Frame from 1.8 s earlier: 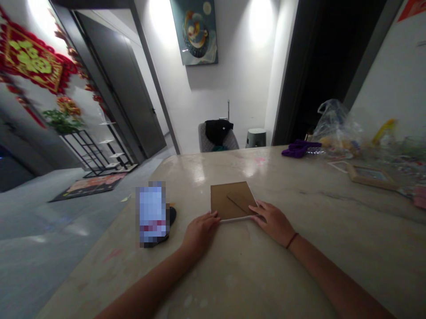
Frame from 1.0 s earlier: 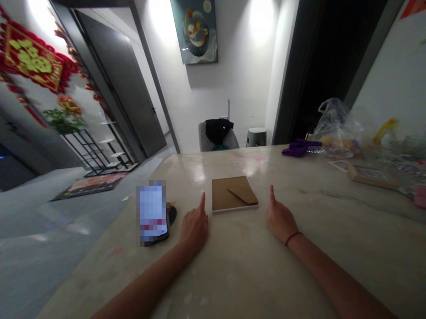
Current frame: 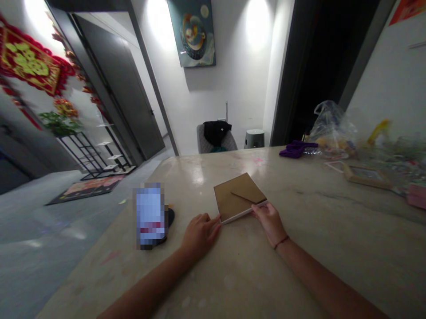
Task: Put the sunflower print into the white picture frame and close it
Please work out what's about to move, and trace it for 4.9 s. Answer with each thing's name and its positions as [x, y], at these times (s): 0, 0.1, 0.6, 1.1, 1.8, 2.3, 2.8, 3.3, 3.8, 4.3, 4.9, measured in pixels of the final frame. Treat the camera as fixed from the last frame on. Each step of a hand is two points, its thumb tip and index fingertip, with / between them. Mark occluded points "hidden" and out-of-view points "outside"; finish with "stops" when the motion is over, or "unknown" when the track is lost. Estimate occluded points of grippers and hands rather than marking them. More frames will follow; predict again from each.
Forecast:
white picture frame: [239, 198] [239, 197] [244, 193] [241, 201] [233, 201] [233, 201] [232, 201] [232, 193] [229, 192] stops
brown backing board with stand: [239, 196] [239, 196] [244, 192] hidden hidden hidden hidden hidden hidden hidden [228, 197]
sunflower print: hidden hidden hidden [240, 199] [233, 201] [233, 201] [232, 201] [232, 193] [229, 192] [228, 196] hidden
left hand: [219, 226]/[221, 217] [219, 226]/[221, 217] [221, 228]/[225, 222] [219, 229]/[207, 200] [217, 224]/[216, 215] [195, 200]/[196, 226] [213, 216]/[212, 216] [212, 219]/[205, 202] [214, 219]/[199, 195] [214, 222]/[203, 198] [214, 220]/[213, 235]
right hand: [253, 204]/[256, 203] [251, 205]/[256, 206] [254, 202]/[255, 202] [236, 220]/[229, 210] [255, 217]/[254, 207] [271, 190]/[274, 215] [254, 206]/[257, 212] [250, 209]/[250, 205] [248, 213]/[246, 205] [247, 210]/[241, 205] [244, 209]/[238, 200]

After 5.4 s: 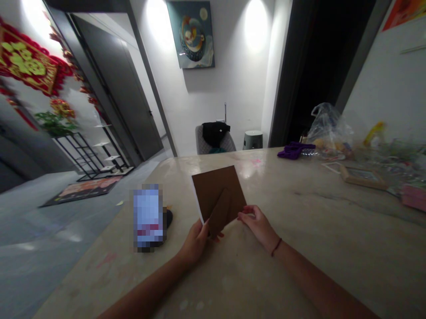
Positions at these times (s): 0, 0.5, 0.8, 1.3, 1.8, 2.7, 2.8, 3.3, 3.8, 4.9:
white picture frame: [219, 199] [222, 197] [234, 203] [235, 212] [232, 217] [234, 215] [234, 215] [233, 217] [235, 216] [250, 207]
brown backing board with stand: [220, 199] [221, 196] [233, 203] [235, 211] [232, 215] [233, 213] [233, 213] [230, 216] [229, 215] [218, 211]
left hand: [210, 217]/[216, 228] [218, 222]/[225, 236] [208, 213]/[209, 211] [214, 216]/[216, 217] [214, 217]/[213, 224] [216, 224]/[215, 219] [217, 231]/[217, 217] [209, 213]/[212, 214] [215, 216]/[210, 216] [203, 214]/[200, 213]
right hand: [238, 213]/[244, 209] [243, 208]/[243, 202] [257, 199]/[254, 193] [251, 205]/[257, 192] [242, 220]/[240, 208] [243, 217]/[239, 207] [243, 216]/[239, 206] [240, 219]/[236, 209] [254, 209]/[253, 206] [271, 202]/[268, 195]

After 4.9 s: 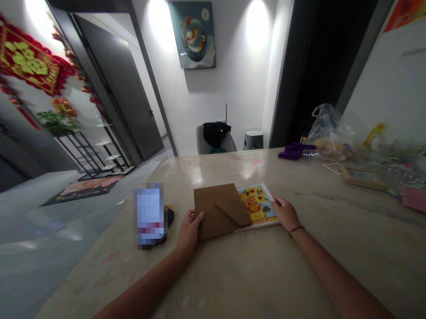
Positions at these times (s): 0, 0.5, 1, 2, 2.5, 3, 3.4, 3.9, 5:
white picture frame: [251, 206] [239, 210] [239, 210] [232, 208] [239, 201] [234, 207] [231, 209] [227, 209] [229, 213]
brown backing board with stand: [220, 210] [222, 208] [270, 192] [277, 199] stops
sunflower print: [253, 205] [249, 197] [236, 209] [229, 208] [236, 201] [232, 207] [231, 208] [230, 206] [235, 198]
left hand: [205, 213]/[201, 212] [206, 212]/[203, 210] [220, 229]/[220, 226] [216, 232]/[213, 236] [218, 228]/[214, 232] [213, 213]/[213, 208] [217, 219]/[217, 215] [218, 220]/[215, 213] [211, 219]/[205, 212]
right hand: [272, 202]/[268, 195] [245, 210]/[244, 202] [297, 192]/[292, 186] [247, 213]/[244, 209] [262, 201]/[257, 198] [258, 205]/[254, 201] [254, 206]/[252, 195] [238, 222]/[247, 198] [248, 210]/[250, 197]

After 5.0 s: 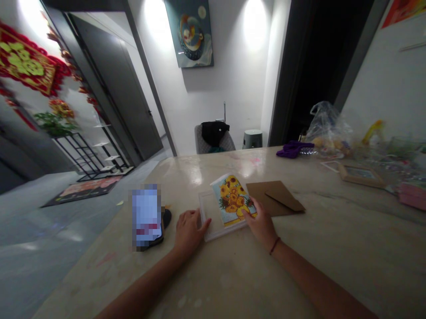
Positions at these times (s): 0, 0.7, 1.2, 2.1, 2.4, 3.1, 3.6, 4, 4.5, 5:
sunflower print: [232, 198] [223, 201] [221, 201] [226, 197] [228, 192] [226, 209] stops
left hand: [207, 219]/[202, 212] [211, 217]/[210, 220] [206, 213]/[207, 214] [210, 221]/[216, 218] [210, 217]/[214, 213] [209, 218]/[212, 217] [209, 222]/[206, 210] [210, 225]/[212, 215] [207, 221]/[207, 212] [218, 231]/[207, 211]
right hand: [244, 210]/[246, 197] [236, 213]/[240, 196] [248, 205]/[246, 204] [243, 215]/[234, 214] [238, 211]/[238, 213] [248, 207]/[248, 206] [250, 208]/[251, 212] [250, 212]/[250, 198] [251, 206]/[250, 194] [282, 196]/[278, 192]

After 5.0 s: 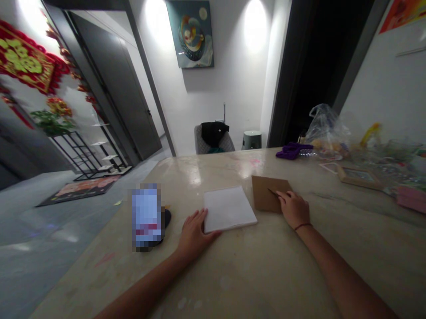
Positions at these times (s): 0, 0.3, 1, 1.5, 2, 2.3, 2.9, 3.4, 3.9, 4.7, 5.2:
white picture frame: [228, 210] [228, 210] [228, 210] [228, 210] [228, 210] [228, 210] [233, 214] [231, 198] [230, 199] [235, 195] [226, 206]
brown backing board with stand: [273, 195] [241, 202] [233, 212] [231, 212] [231, 212] [231, 212] [233, 212] [231, 196] [230, 198] [233, 194] hidden
left hand: [218, 231]/[207, 211] [221, 235]/[208, 205] [224, 235]/[217, 216] [226, 239]/[219, 218] [225, 237]/[215, 213] [221, 228]/[216, 213] [221, 235]/[218, 216] [208, 218]/[212, 214] [202, 217]/[196, 196] [223, 229]/[227, 220] [205, 209]/[205, 203]
right hand: [282, 196]/[278, 192] [253, 204]/[248, 198] [239, 216]/[236, 210] [239, 216]/[234, 210] [245, 224]/[238, 212] [242, 224]/[236, 213] [245, 238]/[240, 214] [244, 214]/[242, 203] [265, 213]/[257, 189] [239, 209]/[240, 212] [235, 222]/[225, 215]

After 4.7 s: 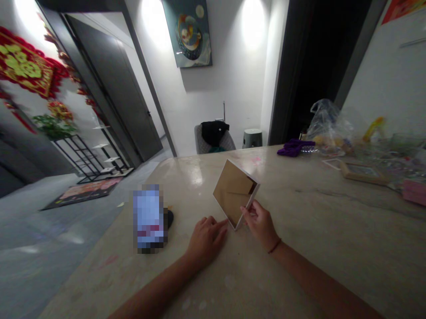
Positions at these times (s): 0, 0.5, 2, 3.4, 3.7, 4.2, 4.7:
white picture frame: [236, 194] [228, 205] [228, 198] [223, 195] [226, 199] [214, 197] [221, 206]
brown backing board with stand: [235, 193] hidden hidden hidden hidden [217, 199] [221, 204]
sunflower print: hidden [227, 204] [227, 197] [222, 194] [226, 198] hidden hidden
left hand: [226, 229]/[229, 220] [206, 209]/[207, 204] [191, 207]/[201, 216] [205, 222]/[214, 202] [211, 224]/[218, 207] [221, 227]/[219, 216] [208, 213]/[214, 217]
right hand: [241, 208]/[243, 212] [237, 222]/[227, 215] [265, 191]/[267, 216] [242, 217]/[246, 208] [242, 211]/[243, 203] [243, 207]/[240, 204] [232, 231]/[227, 211]

